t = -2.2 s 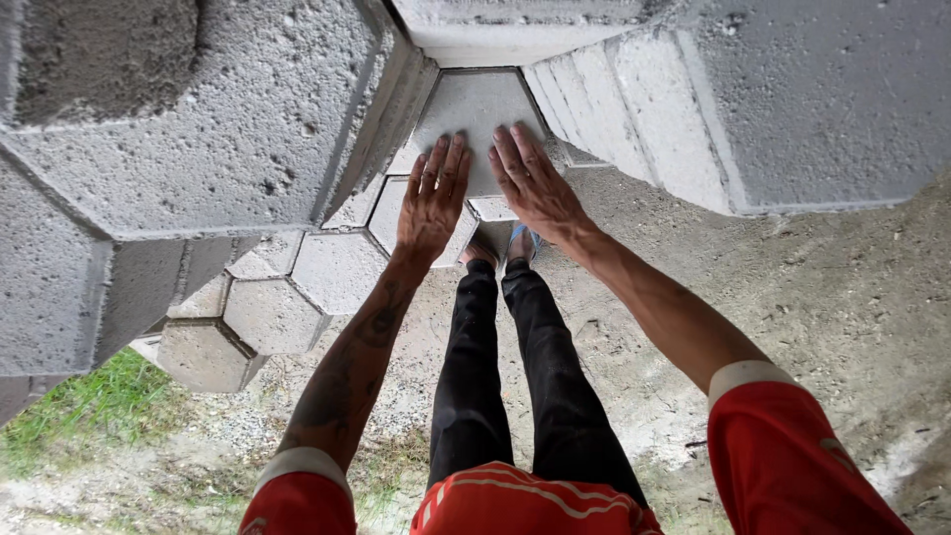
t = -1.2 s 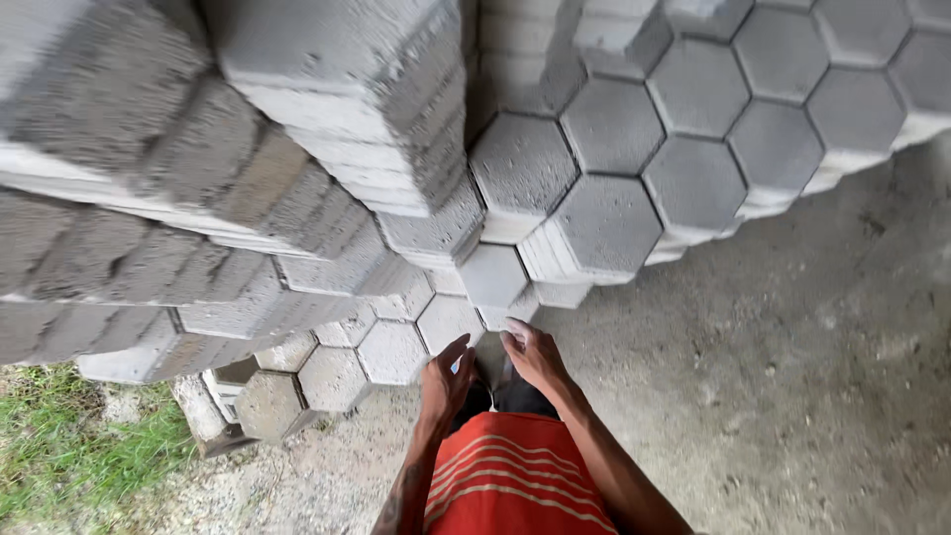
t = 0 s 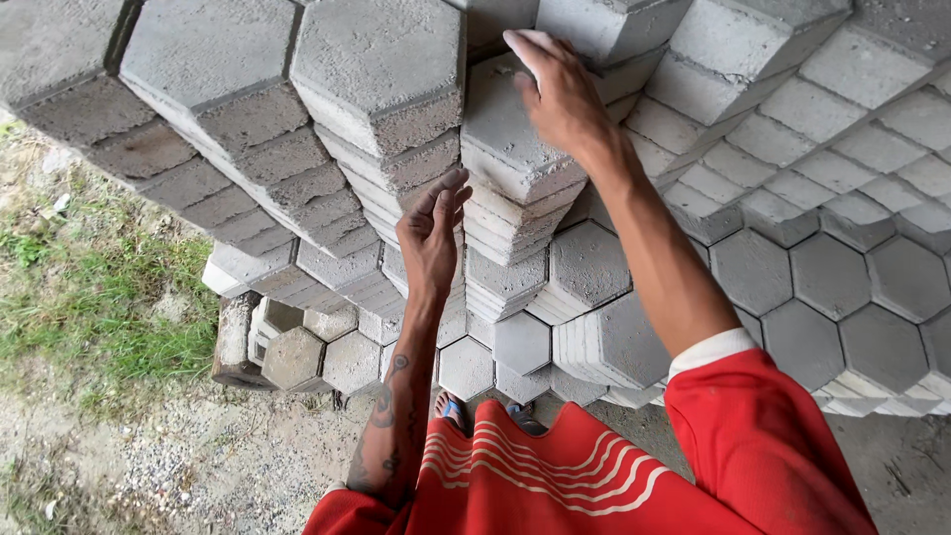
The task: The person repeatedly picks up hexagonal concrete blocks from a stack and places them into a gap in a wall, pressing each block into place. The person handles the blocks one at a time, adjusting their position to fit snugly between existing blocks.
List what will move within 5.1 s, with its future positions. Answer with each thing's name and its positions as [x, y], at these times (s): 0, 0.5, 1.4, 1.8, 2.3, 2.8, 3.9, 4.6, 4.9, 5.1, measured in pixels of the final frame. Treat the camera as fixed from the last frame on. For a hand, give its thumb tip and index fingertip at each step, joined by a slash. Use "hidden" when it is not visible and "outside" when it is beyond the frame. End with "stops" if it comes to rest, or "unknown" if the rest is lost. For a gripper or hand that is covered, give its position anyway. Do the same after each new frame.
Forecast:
gray hexagonal concrete block: [513, 111] [513, 111] hidden hidden hidden [531, 104] [535, 146] [565, 290] [561, 386] [541, 413]
left hand: [450, 190]/[463, 174] [454, 198]/[463, 183] [310, 480]/[315, 466] [353, 431]/[357, 419] [455, 269]/[458, 247] [531, 206]/[487, 159] [499, 182]/[451, 163] [509, 309]/[505, 276] [505, 377]/[510, 357] [513, 389]/[513, 372]
right hand: [523, 77]/[509, 32] [526, 128]/[506, 122] [367, 413]/[365, 413] [389, 390]/[392, 393] [580, 246]/[571, 237] [587, 122]/[617, 114] [602, 132]/[617, 107] [643, 322]/[642, 304] [613, 425]/[617, 418] [574, 434]/[579, 436]

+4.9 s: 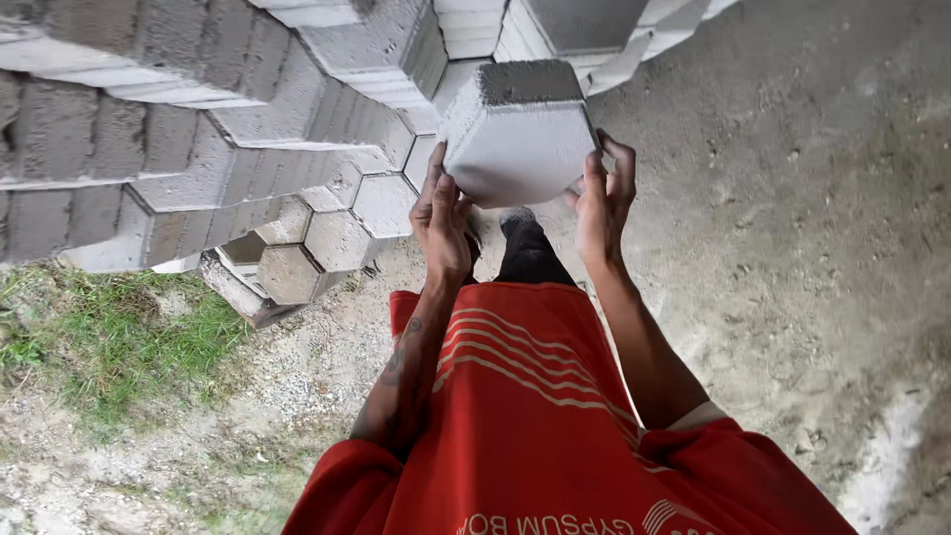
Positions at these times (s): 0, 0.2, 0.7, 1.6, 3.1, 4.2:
gray hexagonal concrete block: [517, 146] [519, 188] [478, 138] [477, 129] [475, 106] [476, 104]
left hand: [444, 187]/[437, 159] [469, 187]/[460, 167] [446, 136]/[434, 126] [467, 155]/[468, 128] [467, 144]/[440, 117] [410, 157]/[428, 174]
right hand: [593, 153]/[594, 139] [562, 184]/[569, 181] [505, 125]/[516, 122] [491, 157]/[483, 124] [496, 134]/[484, 102] [466, 162]/[471, 166]

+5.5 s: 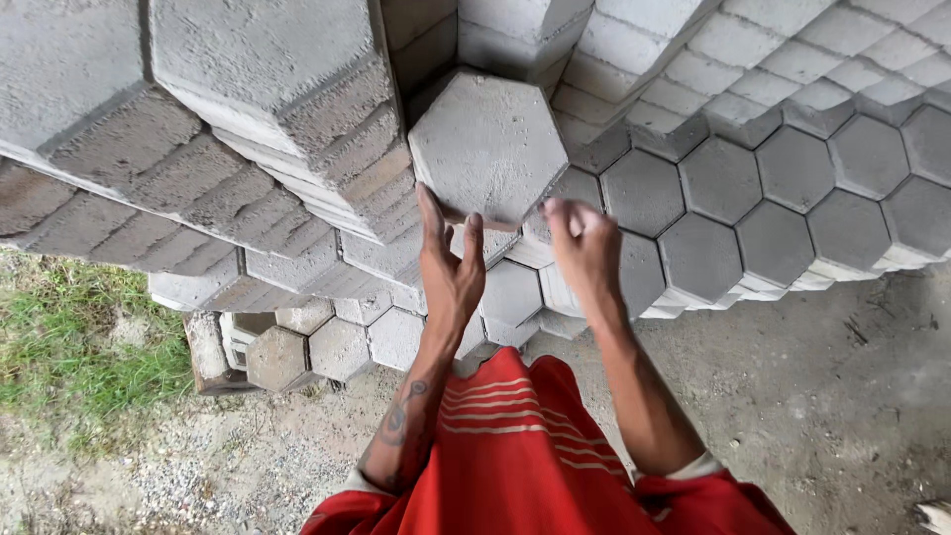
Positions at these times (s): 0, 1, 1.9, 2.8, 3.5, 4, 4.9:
gray hexagonal concrete block: [487, 146] [479, 143] [563, 423] [510, 330] [503, 319] [509, 296] [510, 293]
left hand: [474, 215]/[420, 184] [446, 200]/[410, 182] [540, 395]/[546, 387] [500, 310]/[499, 305] [478, 316]/[481, 316] [486, 303]/[487, 297] [489, 302]/[483, 292]
right hand: [551, 205]/[544, 214] [555, 131]/[567, 106] [627, 462]/[620, 468] [551, 333]/[554, 330] [529, 333]/[525, 332] [537, 312]/[532, 313] [541, 311]/[535, 312]

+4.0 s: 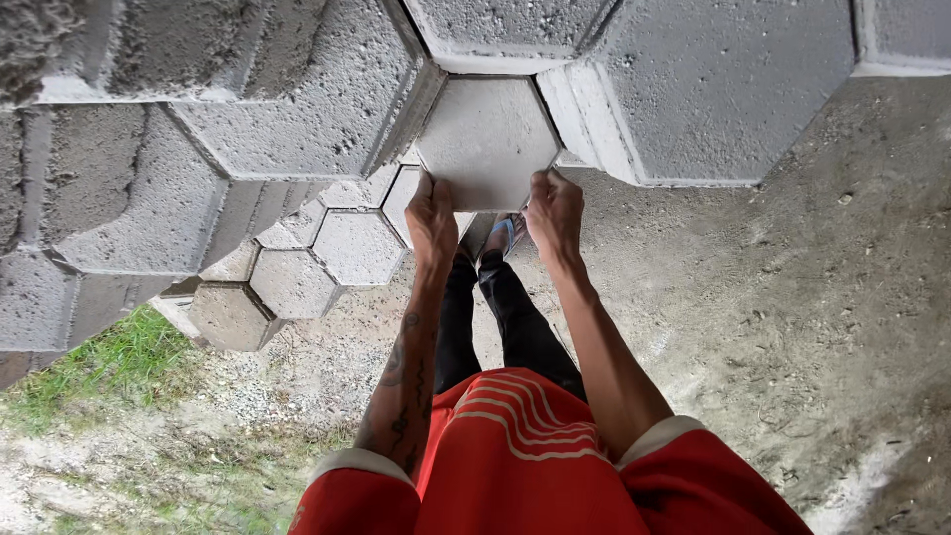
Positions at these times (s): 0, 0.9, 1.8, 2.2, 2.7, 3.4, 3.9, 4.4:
gray hexagonal concrete block: [486, 144] [484, 139] [490, 123] stops
left hand: [441, 192]/[442, 176] [443, 194]/[428, 172] [334, 376]/[351, 339] unknown
right hand: [536, 180]/[527, 185] [541, 181]/[531, 181] [481, 321]/[472, 294] unknown

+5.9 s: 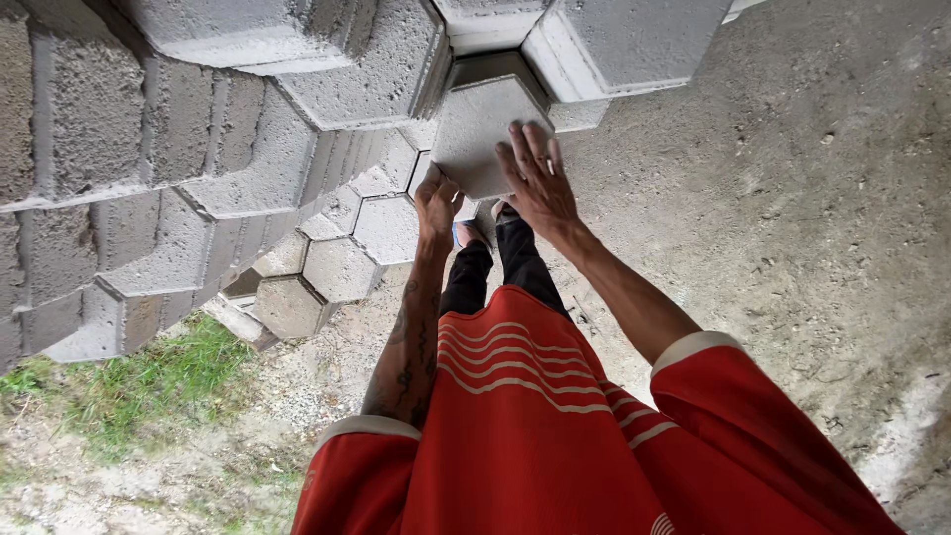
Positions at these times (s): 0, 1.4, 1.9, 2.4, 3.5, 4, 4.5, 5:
gray hexagonal concrete block: [490, 137] [492, 102] stops
gray hexagonal concrete block: hidden outside outside outside outside [593, 194] [635, 259] [511, 164]
left hand: [459, 187]/[436, 157] [468, 198]/[463, 173] [298, 134]/[252, 88] [238, 89]/[210, 69] [228, 92]/[214, 74] [470, 191]/[462, 153] [544, 225]/[542, 208] [446, 156]/[437, 134]
right hand: [506, 191]/[496, 145] [505, 179]/[509, 150] outside outside outside [700, 157]/[682, 117] [694, 248]/[682, 227] [562, 137]/[571, 133]

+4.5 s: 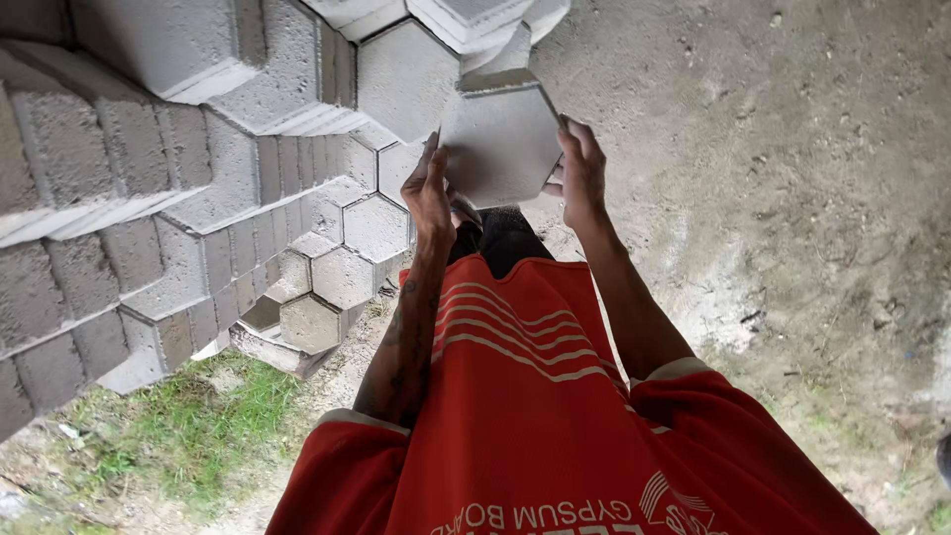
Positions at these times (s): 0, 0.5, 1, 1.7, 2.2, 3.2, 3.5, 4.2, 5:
gray hexagonal concrete block: [502, 144] [398, 110] [392, 114] [368, 76] [366, 90] [269, 125] stops
gray hexagonal concrete block: [163, 37] [163, 37] [163, 37] [163, 37] [163, 37] [97, 3] [177, 56] [262, 92] [398, 108]
left hand: [440, 150]/[440, 140] [364, 130]/[354, 117] [430, 179]/[390, 139] [403, 145]/[378, 95] [404, 152]/[376, 106] [184, 125]/[187, 115] [191, 120]/[167, 121] [234, 150]/[218, 130] [401, 154]/[359, 113]
right hand: [562, 125]/[563, 118] [439, 78]/[456, 76] [439, 182]/[417, 126] [433, 131]/[400, 76] [431, 138]/[400, 85] outside [258, 56]/[295, 83] [313, 36]/outside [436, 132]/[461, 66]

